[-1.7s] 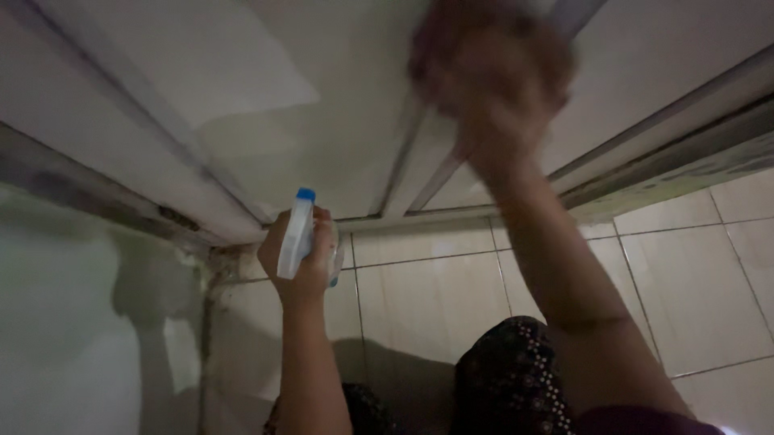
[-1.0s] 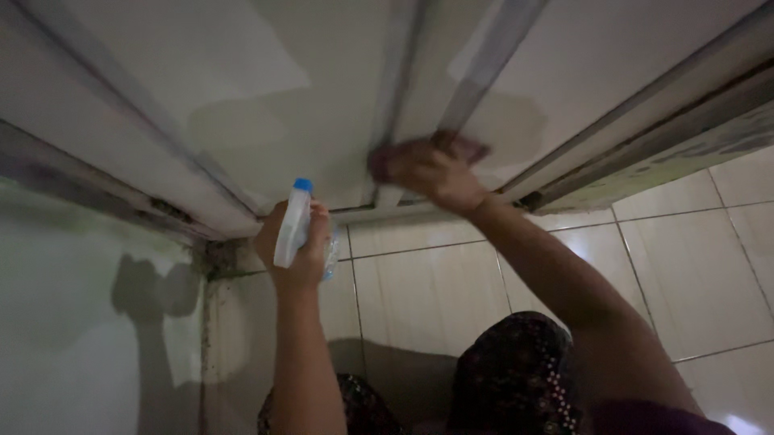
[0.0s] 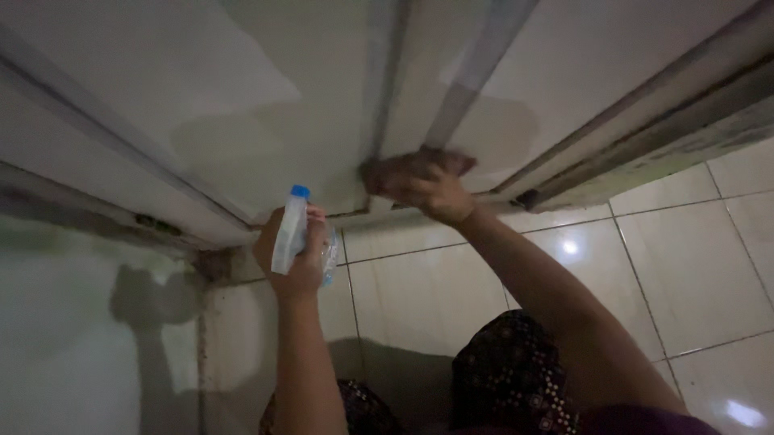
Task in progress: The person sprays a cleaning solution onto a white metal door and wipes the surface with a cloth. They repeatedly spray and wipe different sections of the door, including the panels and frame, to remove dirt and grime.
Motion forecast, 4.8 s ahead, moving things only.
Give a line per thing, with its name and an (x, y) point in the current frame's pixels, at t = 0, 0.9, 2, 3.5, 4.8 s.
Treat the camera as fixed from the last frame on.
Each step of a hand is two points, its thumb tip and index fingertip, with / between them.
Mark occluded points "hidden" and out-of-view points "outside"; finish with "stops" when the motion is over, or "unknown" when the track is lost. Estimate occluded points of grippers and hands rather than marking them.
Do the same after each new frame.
white spray bottle with blue nozzle: (295, 233) (309, 235) (318, 232) (336, 241) (337, 237)
pink cleaning cloth: (414, 172) (447, 68) (434, 81) (420, 148) (410, 187)
left hand: (317, 213)/(314, 214) (329, 219)/(328, 214) (340, 217)/(339, 213) (360, 226)/(357, 223) (360, 223)/(359, 220)
right hand: (433, 149)/(425, 138) (493, 27)/outside (482, 37)/(503, 7) (427, 136)/(436, 131) (409, 183)/(421, 178)

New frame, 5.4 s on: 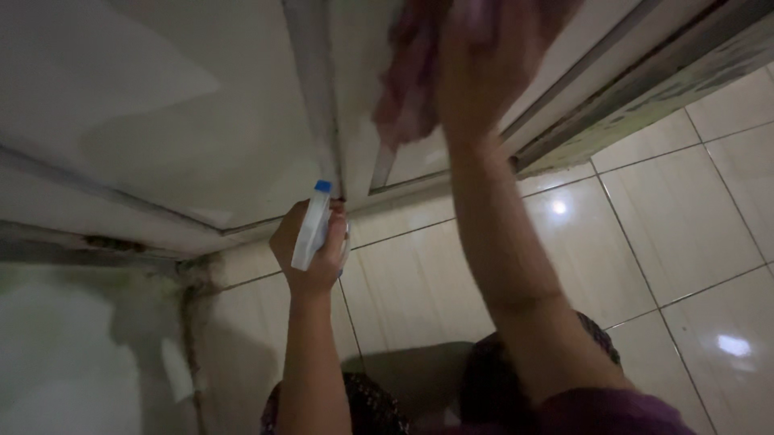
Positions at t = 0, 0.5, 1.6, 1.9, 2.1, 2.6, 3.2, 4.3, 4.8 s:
white spray bottle with blue nozzle: (314, 228) (313, 227) (316, 226) (314, 227) (312, 227) (314, 226) (319, 252) (291, 228) (278, 234)
pink cleaning cloth: (399, 125) (410, 60) (405, 99) (405, 73) (392, 131) (396, 188) (460, 152) hidden (347, 147)
left hand: (335, 212)/(333, 207) (334, 211)/(336, 208) (338, 209)/(337, 207) (335, 208)/(334, 205) (336, 205)/(335, 205) (340, 200)/(333, 204) (344, 214)/(332, 216) (314, 199)/(306, 196) (300, 205)/(294, 202)

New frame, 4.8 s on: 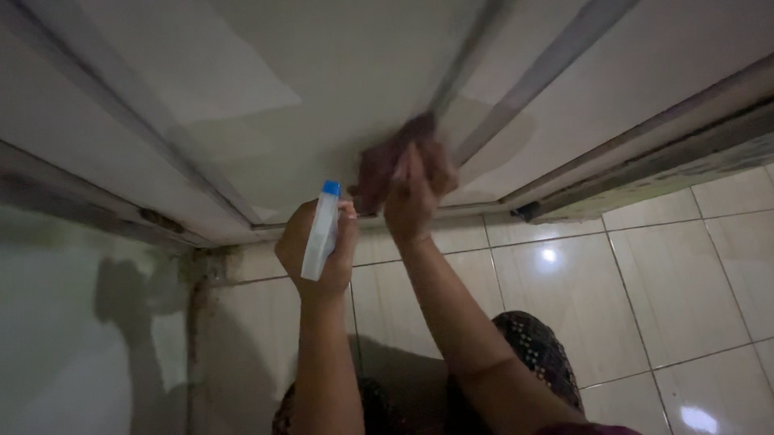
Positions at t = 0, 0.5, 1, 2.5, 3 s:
pink cleaning cloth: (392, 163) (375, 207) (381, 196) (380, 194) (458, 57)
right hand: (400, 159)/(408, 144) (374, 211)/(376, 197) (381, 187)/(386, 182) (374, 184)/(381, 177) (488, 11)/outside

